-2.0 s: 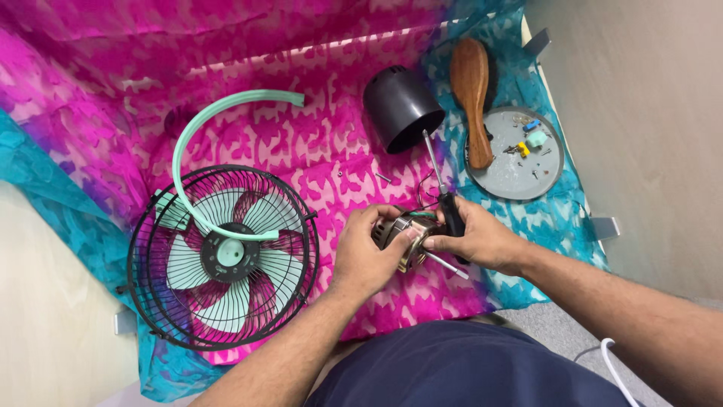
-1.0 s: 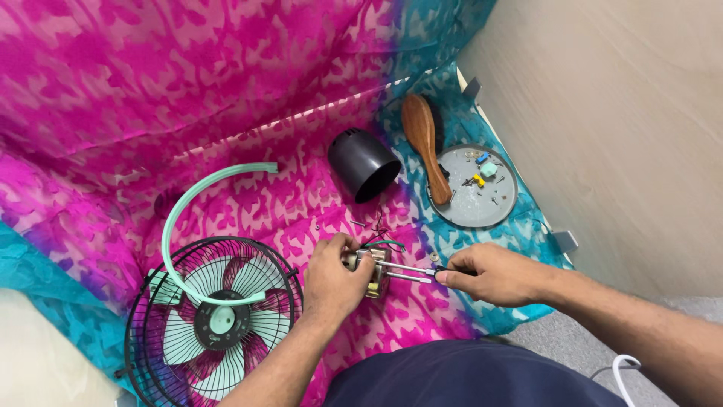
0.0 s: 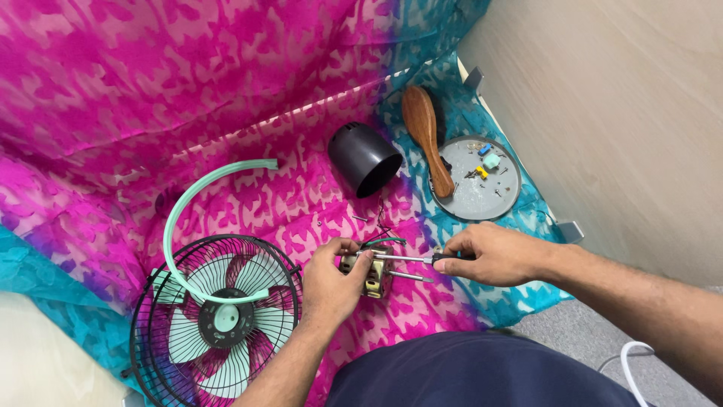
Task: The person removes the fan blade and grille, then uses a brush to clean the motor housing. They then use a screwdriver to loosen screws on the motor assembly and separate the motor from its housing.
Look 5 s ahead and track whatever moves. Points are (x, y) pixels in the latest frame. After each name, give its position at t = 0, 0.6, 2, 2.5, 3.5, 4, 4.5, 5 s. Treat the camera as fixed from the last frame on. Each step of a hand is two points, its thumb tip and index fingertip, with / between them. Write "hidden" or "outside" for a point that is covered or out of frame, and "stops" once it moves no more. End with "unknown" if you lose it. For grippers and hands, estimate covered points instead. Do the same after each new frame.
right hand: (439, 269)/(459, 278) (437, 256)/(460, 287) (432, 266)/(456, 248) (427, 272)/(455, 251) (427, 248)/(457, 263) (435, 263)/(470, 256) (434, 268)/(453, 250) (430, 264)/(457, 247)

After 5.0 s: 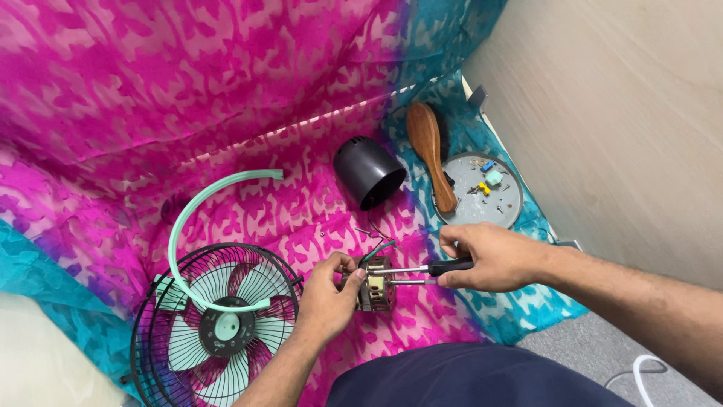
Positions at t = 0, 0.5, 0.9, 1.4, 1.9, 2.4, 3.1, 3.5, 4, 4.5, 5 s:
right hand: (435, 279)/(462, 262) (436, 261)/(469, 278) (438, 275)/(465, 270) (437, 282)/(462, 273) (434, 287)/(457, 266) (432, 281)/(456, 264) (431, 258)/(459, 275) (428, 278)/(457, 263) (430, 283)/(459, 266) (432, 283)/(464, 264) (437, 278)/(473, 273)

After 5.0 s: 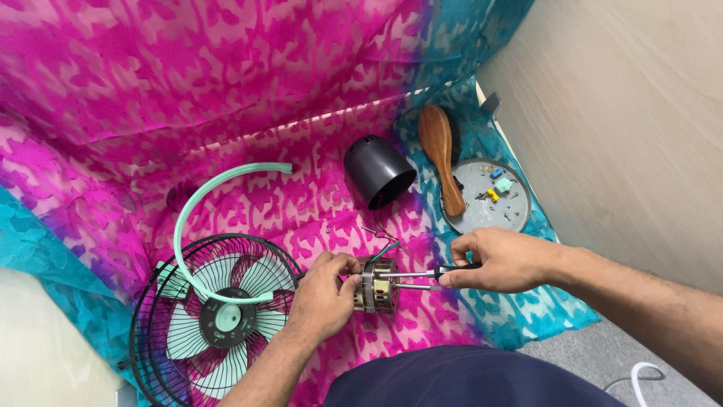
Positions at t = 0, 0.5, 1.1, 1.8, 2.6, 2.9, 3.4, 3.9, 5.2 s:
right hand: (442, 282)/(478, 278) (442, 277)/(476, 277) (442, 276)/(471, 268) (443, 260)/(481, 285) (433, 275)/(461, 270) (438, 260)/(467, 278) (437, 260)/(475, 289) (440, 261)/(474, 287) (441, 285)/(474, 271)

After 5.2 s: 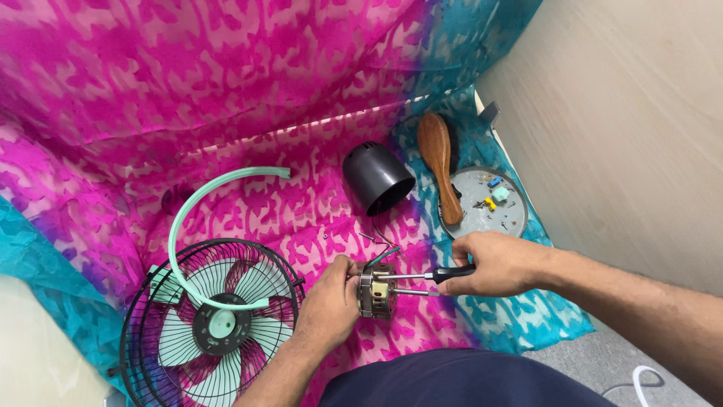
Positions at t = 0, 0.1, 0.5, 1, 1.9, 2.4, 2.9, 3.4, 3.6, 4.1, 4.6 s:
right hand: (440, 291)/(472, 278) (441, 275)/(480, 287) (439, 289)/(469, 280) (440, 287)/(477, 282) (438, 263)/(476, 294) (441, 273)/(470, 291) (433, 295)/(463, 284) (439, 296)/(467, 284) (437, 267)/(471, 295) stops

